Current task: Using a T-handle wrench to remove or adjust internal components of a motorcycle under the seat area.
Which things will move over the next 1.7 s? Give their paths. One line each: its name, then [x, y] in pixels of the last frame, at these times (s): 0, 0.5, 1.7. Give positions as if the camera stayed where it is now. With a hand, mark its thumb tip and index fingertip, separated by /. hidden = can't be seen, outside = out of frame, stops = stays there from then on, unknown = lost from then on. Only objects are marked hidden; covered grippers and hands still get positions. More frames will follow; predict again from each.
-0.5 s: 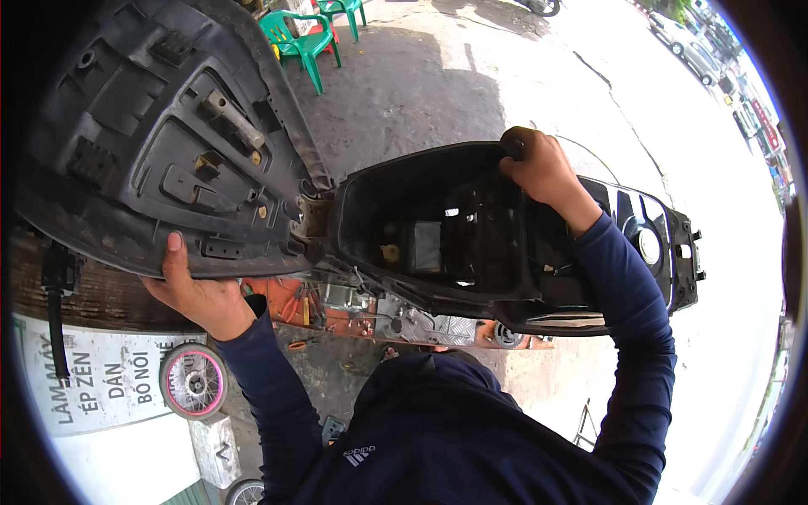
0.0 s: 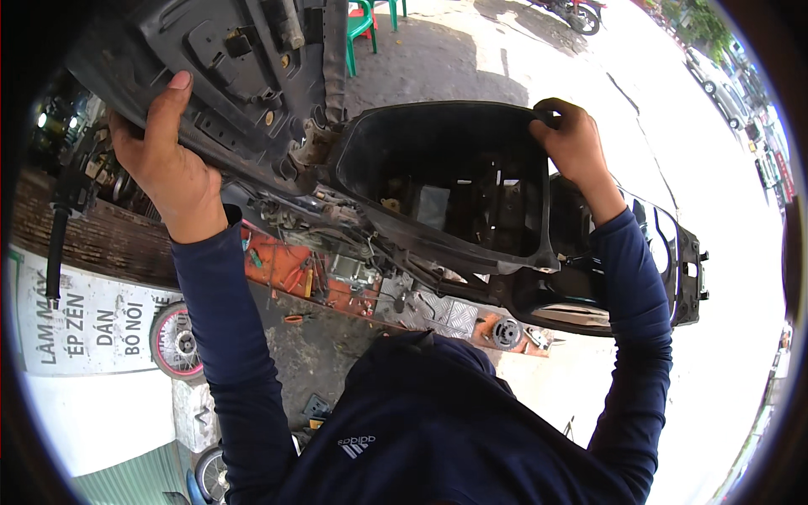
black motorcycle seat with attached storage box: [322, 154] [333, 171] [340, 178]
left hand: [176, 78]/[150, 61] [182, 163]/[160, 152] [142, 198]/[143, 184]
right hand: [534, 125]/[540, 112] [535, 142]/[542, 130] [493, 127]/[487, 108]

